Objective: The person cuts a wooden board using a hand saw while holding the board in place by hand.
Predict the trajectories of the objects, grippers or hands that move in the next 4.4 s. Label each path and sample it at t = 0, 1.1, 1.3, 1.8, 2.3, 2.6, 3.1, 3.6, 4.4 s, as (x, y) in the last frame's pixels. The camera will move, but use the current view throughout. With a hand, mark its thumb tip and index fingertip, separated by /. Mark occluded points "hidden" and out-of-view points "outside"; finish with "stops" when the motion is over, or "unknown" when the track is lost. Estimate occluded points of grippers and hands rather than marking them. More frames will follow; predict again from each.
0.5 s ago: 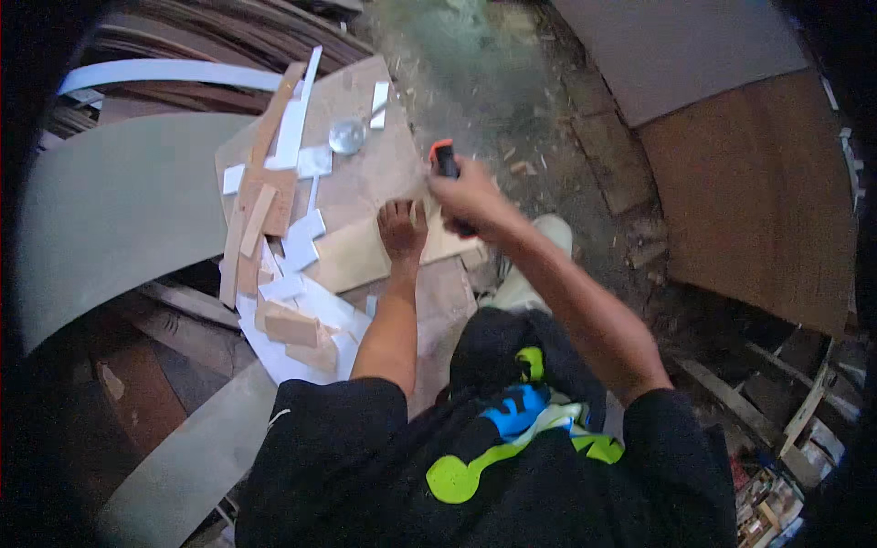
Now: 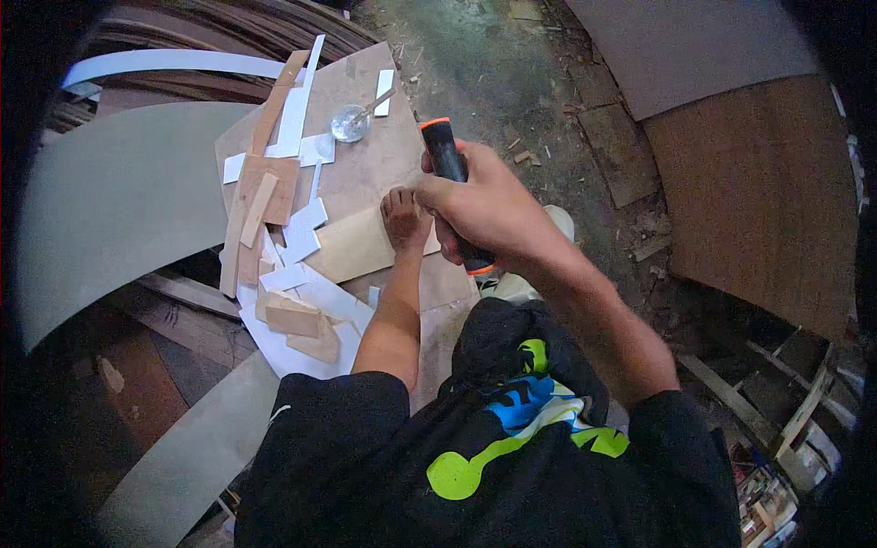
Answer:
hand saw with orange and black handle: (451, 185) (448, 158) (437, 174) (440, 208) (453, 218) (444, 195) (427, 157) (437, 169) (428, 154)
pale wooden board: (386, 237) (406, 232) (417, 229) (413, 232) (414, 229) (396, 235) (409, 224) stops
left hand: (423, 203)/(413, 201) (421, 197)/(412, 194) (415, 205)/(408, 200) (413, 203)/(406, 202) (416, 197)/(410, 197) (412, 197)/(406, 195) (413, 192)/(406, 191) (424, 256)/(401, 194) (421, 253)/(399, 191)
right hand: (419, 188)/(429, 177) (423, 141)/(429, 150) (419, 199)/(423, 187) (436, 284)/(441, 256) (456, 273)/(461, 246) (443, 174)/(431, 177) (409, 116)/(409, 123) (420, 154)/(427, 153) (411, 150)/(419, 149)

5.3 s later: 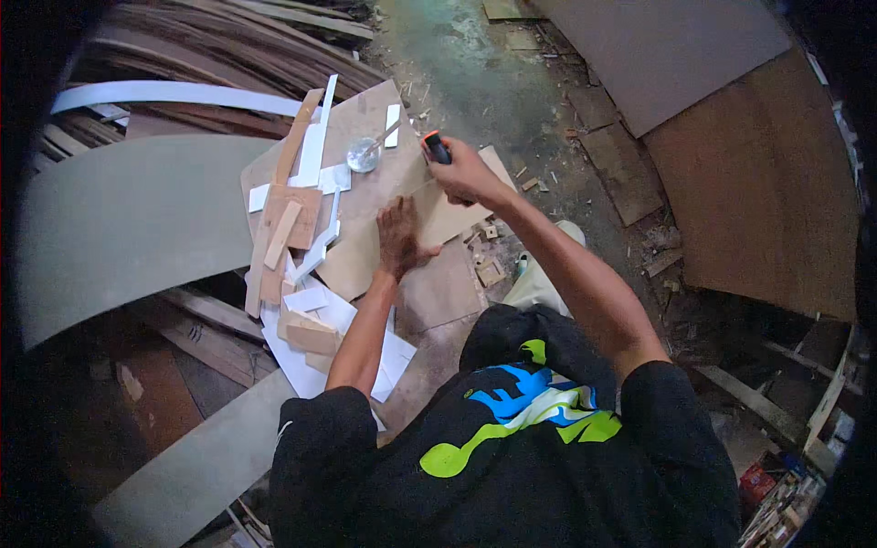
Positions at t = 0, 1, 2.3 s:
hand saw with orange and black handle: (440, 159) (455, 177) (488, 188)
left hand: (443, 253)/(408, 197) (445, 244)/(417, 206) (426, 225)/(421, 208)
right hand: (430, 167)/(431, 158) (460, 213)/(459, 197) (499, 241)/(495, 210)

